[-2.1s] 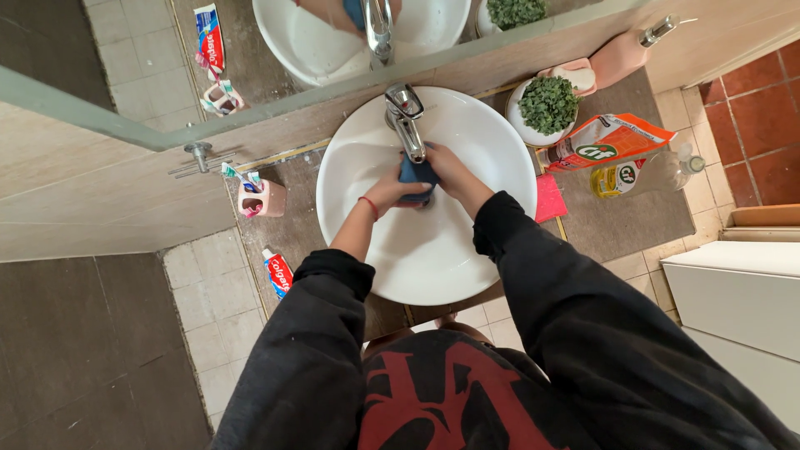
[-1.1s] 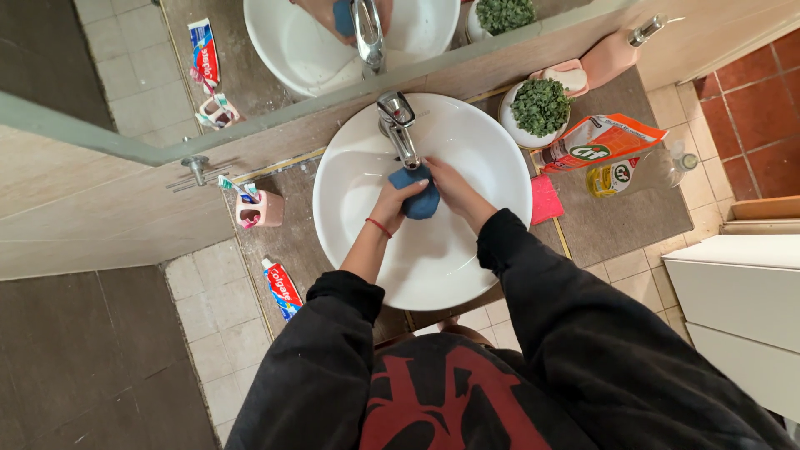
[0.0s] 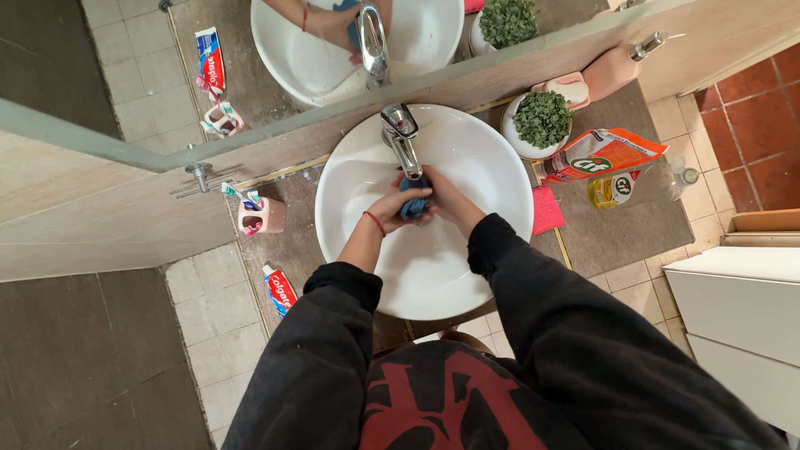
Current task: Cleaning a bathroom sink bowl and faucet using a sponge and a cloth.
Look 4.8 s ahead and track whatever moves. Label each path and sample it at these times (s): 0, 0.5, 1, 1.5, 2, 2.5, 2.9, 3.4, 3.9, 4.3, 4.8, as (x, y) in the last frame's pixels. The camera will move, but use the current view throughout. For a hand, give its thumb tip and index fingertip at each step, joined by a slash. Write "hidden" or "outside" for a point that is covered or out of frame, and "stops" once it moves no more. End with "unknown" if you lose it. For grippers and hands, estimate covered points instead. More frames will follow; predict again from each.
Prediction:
blue cleaning cloth: (414, 198) (417, 192) (418, 189) (425, 186) (407, 194) (408, 196) (411, 193) (413, 192) (422, 200) (468, 196) (459, 169)
left hand: (424, 189)/(426, 192) (426, 197)/(420, 185) (432, 199)/(418, 179) (400, 176)/(389, 172) (393, 165)/(399, 168) (427, 210)/(392, 179) (430, 200)/(423, 182) (418, 206)/(416, 200) (441, 208)/(429, 198) (419, 230)/(401, 203) (388, 238)/(371, 214)
right hand: (419, 165)/(399, 179) (414, 177)/(407, 180) (420, 166)/(409, 175) (427, 168)/(421, 155) (416, 168)/(406, 171) (423, 186)/(420, 184) (417, 168)/(400, 174) (410, 179)/(405, 183) (436, 171)/(438, 178) (472, 179)/(470, 174) (433, 199)/(439, 156)

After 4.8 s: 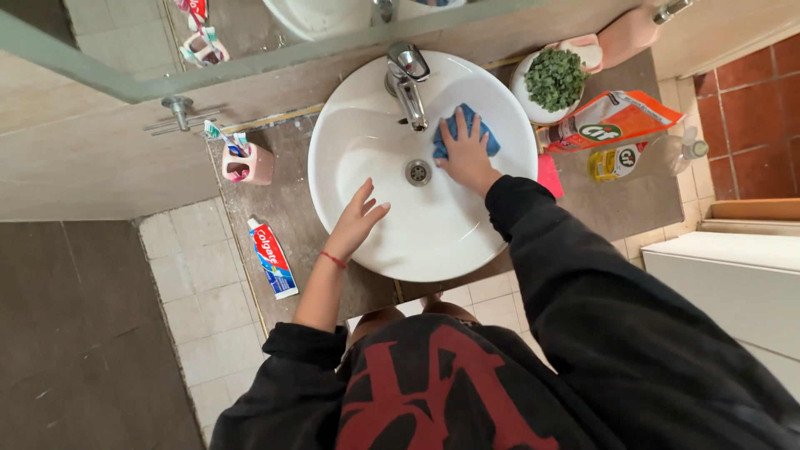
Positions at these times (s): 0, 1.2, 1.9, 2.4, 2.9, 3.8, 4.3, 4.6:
blue cleaning cloth: (465, 134) (509, 193) (505, 170) (466, 231) (483, 208) (486, 102) (502, 154) (477, 115)
left hand: (388, 204)/(369, 178) (351, 184)/(343, 156) (350, 187)/(342, 158) (354, 190)/(347, 160) (350, 187)/(343, 158) (363, 193)/(357, 164) (352, 195)/(346, 166) (353, 197)/(346, 167)
right hand: (435, 166)/(444, 119) (504, 215)/(505, 210) (491, 166)/(481, 156) (469, 238)/(458, 226) (487, 222)/(476, 227) (480, 135)/(478, 125) (494, 179)/(495, 176) (465, 134)/(466, 124)

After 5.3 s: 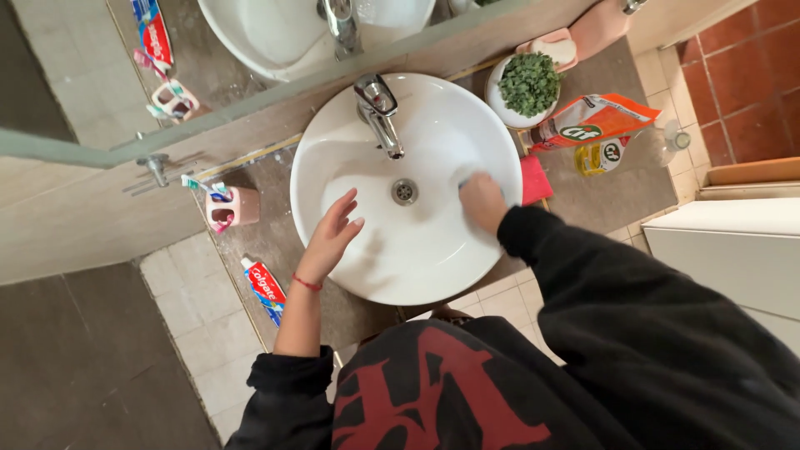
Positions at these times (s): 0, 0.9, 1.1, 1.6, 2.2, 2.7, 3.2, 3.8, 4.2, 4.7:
blue cleaning cloth: (470, 188) (480, 231) (422, 272) (453, 96) (437, 115) (435, 197) (455, 173) (383, 276) (483, 234) (452, 250)
left hand: (363, 221)/(356, 190) (362, 218)/(356, 190) (363, 218)/(358, 189) (362, 224)/(356, 195) (359, 228)/(352, 197) (359, 226)/(353, 196) (358, 227)/(351, 199) (353, 219)/(347, 189) (347, 216)/(341, 186) (338, 224)/(332, 194)
right hand: (471, 198)/(474, 197) (482, 249)/(478, 243) (429, 290)/(415, 280) (462, 123)/(452, 108) (437, 134)/(436, 115) (447, 199)/(439, 194) (459, 199)/(438, 185) (387, 300)/(372, 283) (497, 254)/(479, 255) (462, 276)/(442, 263)

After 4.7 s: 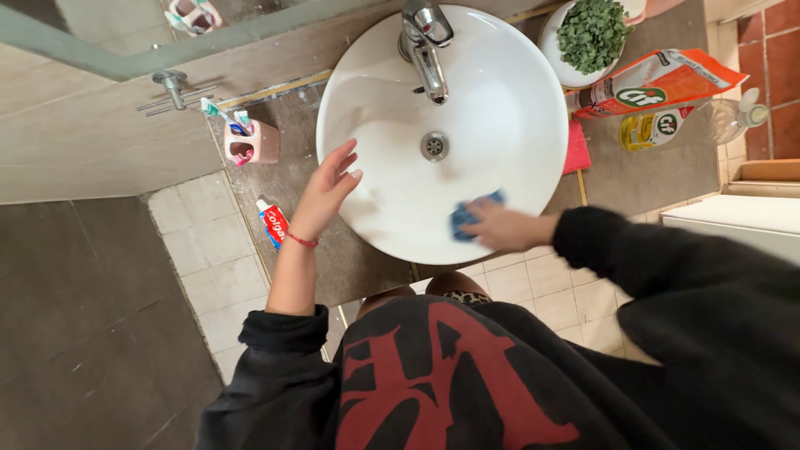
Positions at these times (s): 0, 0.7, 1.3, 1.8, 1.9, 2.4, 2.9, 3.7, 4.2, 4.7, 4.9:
blue cleaning cloth: (472, 216) (372, 130) (432, 160) (462, 123) (436, 137) (431, 141) (433, 148) (430, 148) (425, 154) (426, 169) (463, 185)
left hand: (360, 175)/(355, 141) (335, 186)/(328, 150) (345, 182)/(339, 146) (343, 186)/(338, 151) (343, 183)/(338, 148) (343, 186)/(339, 150) (343, 188)/(338, 152) (334, 194)/(330, 156) (350, 194)/(346, 157) stops
right hand: (481, 244)/(461, 229) (382, 153)/(361, 137) (439, 191)/(423, 167) (452, 149)/(450, 122) (437, 164)/(428, 149) (428, 149)/(430, 137) (432, 138)/(432, 134) (429, 135)/(432, 130) (423, 142)/(423, 141) (423, 157)/(423, 154) (456, 176)/(450, 171)

